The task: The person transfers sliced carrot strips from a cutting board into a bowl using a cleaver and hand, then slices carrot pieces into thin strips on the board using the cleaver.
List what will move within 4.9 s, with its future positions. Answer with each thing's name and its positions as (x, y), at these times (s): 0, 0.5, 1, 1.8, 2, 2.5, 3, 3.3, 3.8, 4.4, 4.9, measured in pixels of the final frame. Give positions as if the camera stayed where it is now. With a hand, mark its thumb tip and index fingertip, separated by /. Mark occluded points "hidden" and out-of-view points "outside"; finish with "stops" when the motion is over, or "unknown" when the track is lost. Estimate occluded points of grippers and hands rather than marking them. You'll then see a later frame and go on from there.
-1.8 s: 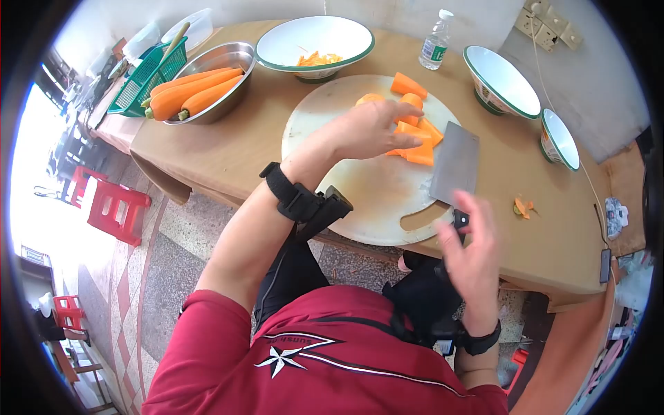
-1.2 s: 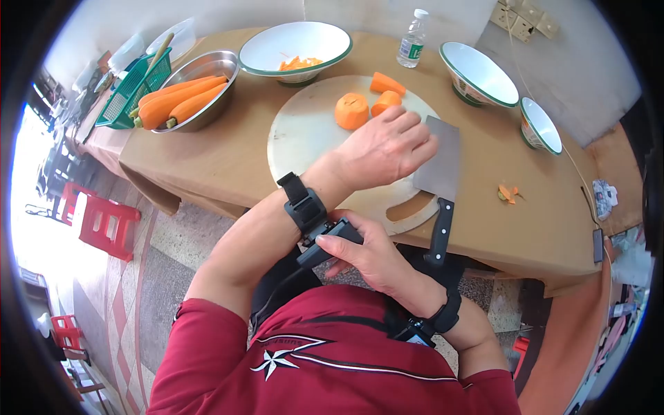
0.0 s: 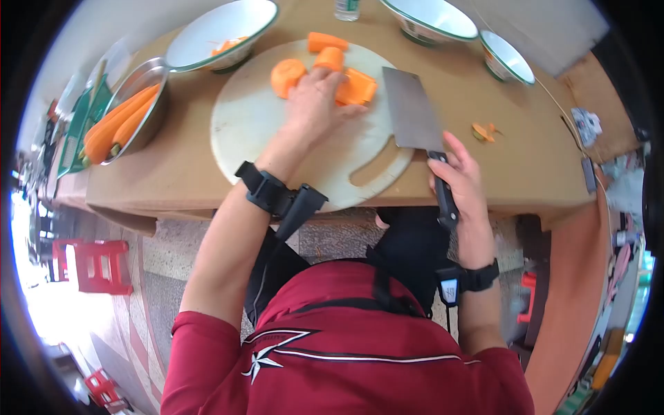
steel cleaver with black handle: (420, 130) (442, 107) (399, 125) (346, 143) (346, 142) (348, 159) (341, 165) (334, 163) (342, 164) (316, 173) (307, 175)
stack of carrot slices: (334, 89) (336, 102) (291, 145) (302, 159) (296, 160) (288, 163) (280, 166) (278, 166) (289, 163) stops
left hand: (354, 108)/(342, 76) (340, 120)/(342, 86) (290, 161)/(286, 135) (307, 181)/(295, 144) (292, 179)/(292, 148) (281, 190)/(280, 161) (285, 184)/(269, 157) (287, 190)/(270, 164) (296, 188)/(287, 163) (295, 186)/(287, 163) (295, 187)/(288, 170)
right hand: (428, 162)/(442, 134) (447, 149)/(469, 110) (418, 184)/(431, 133) (397, 195)/(381, 146) (399, 191)/(379, 142) (413, 208)/(387, 159) (409, 215)/(379, 167) (399, 212)/(370, 166) (401, 214)/(380, 174) (390, 222)/(347, 179) (383, 232)/(333, 187)

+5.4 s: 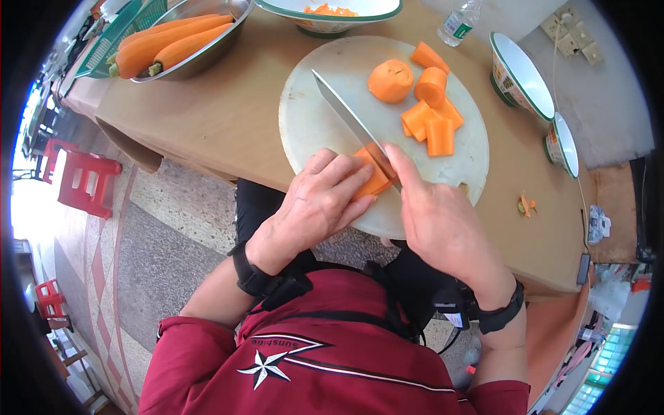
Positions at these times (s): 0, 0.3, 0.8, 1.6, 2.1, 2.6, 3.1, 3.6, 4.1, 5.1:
steel cleaver with black handle: (365, 140) (392, 163) (397, 176) (364, 132) (391, 170) (384, 168) (348, 116) (390, 158) (391, 160) (365, 140)
right hand: (408, 204)/(394, 149) (430, 221)/(422, 166) (437, 242)/(429, 190) (402, 193)/(391, 133) (435, 231)/(427, 174) (429, 230)/(418, 173) (383, 164)/(369, 112) (434, 211)/(425, 157) (431, 217)/(423, 163) (403, 194)/(391, 139)

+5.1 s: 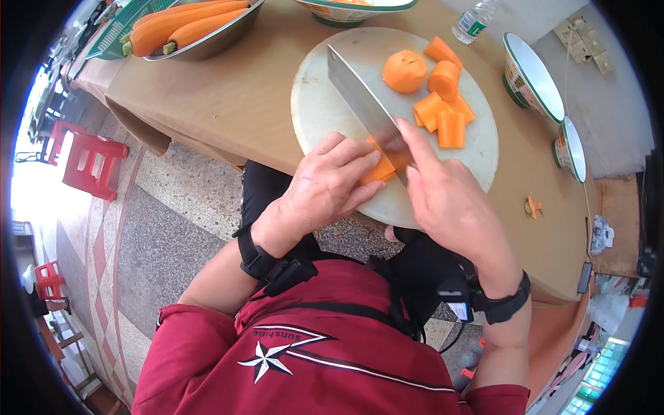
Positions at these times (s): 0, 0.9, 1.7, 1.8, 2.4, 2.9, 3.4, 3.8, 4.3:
steel cleaver with black handle: (377, 123) (394, 143) (398, 146) (397, 147) (372, 100) (395, 131) (396, 139) stops
right hand: (413, 180)/(402, 125) (435, 201)/(426, 150) (437, 207)/(433, 153) (436, 205)/(430, 153) (402, 146)/(394, 104) (435, 192)/(428, 143) (433, 198)/(428, 149) stops

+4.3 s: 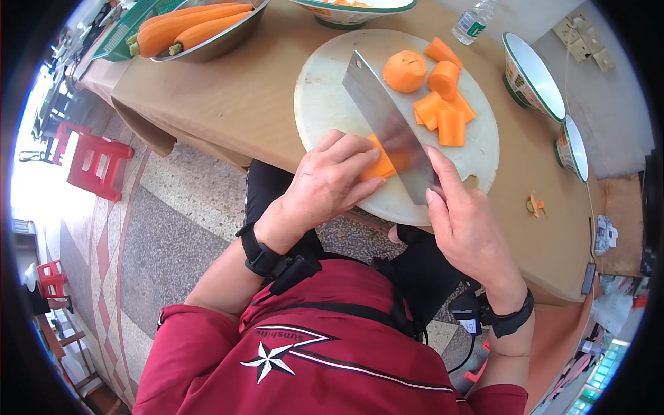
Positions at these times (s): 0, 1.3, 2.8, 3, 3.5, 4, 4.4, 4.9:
steel cleaver with black handle: (395, 137) (388, 93) (389, 126) (378, 118) (372, 87) (404, 98) (399, 118) (393, 120)
right hand: (433, 196)/(427, 146) (409, 138)/(412, 93) (421, 181)/(418, 131) (410, 170)/(405, 124) (390, 127)/(394, 87) (426, 143)/(430, 104) (432, 178)/(433, 130) (423, 180)/(426, 134)

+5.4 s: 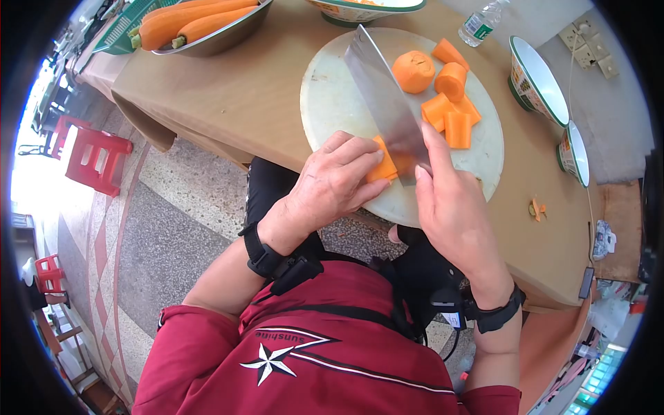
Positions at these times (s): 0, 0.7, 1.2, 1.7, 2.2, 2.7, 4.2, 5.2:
steel cleaver with black handle: (392, 117) (374, 96) (396, 98) (401, 113) (397, 116) (388, 114) (404, 106) (401, 119)
right hand: (422, 172)/(422, 123) (399, 137)/(397, 94) (418, 141)/(426, 96) (430, 172)/(435, 124) (425, 175)/(429, 125) (416, 169)/(419, 123) (432, 161)/(438, 115) (428, 178)/(433, 130)

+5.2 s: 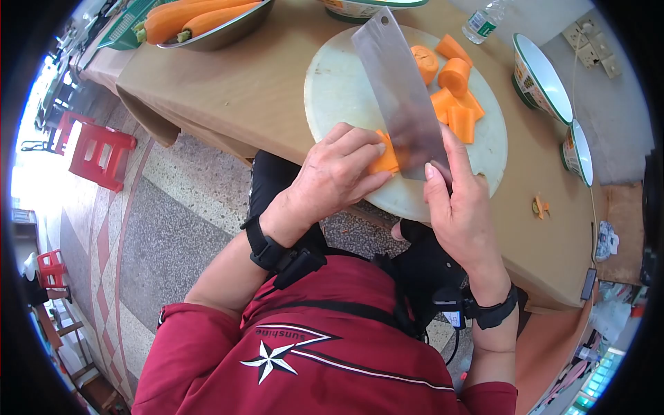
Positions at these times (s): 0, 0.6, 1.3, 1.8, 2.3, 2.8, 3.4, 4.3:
steel cleaver with black handle: (404, 110) (400, 112) (394, 110) (383, 105) (378, 88) (379, 73) (429, 92) (405, 114)
right hand: (431, 170)/(436, 122) (428, 174)/(434, 123) (423, 168)/(426, 119) (410, 154)/(411, 107) (404, 129)/(403, 86) (394, 113)/(406, 72) (447, 138)/(455, 99) (431, 173)/(438, 125)

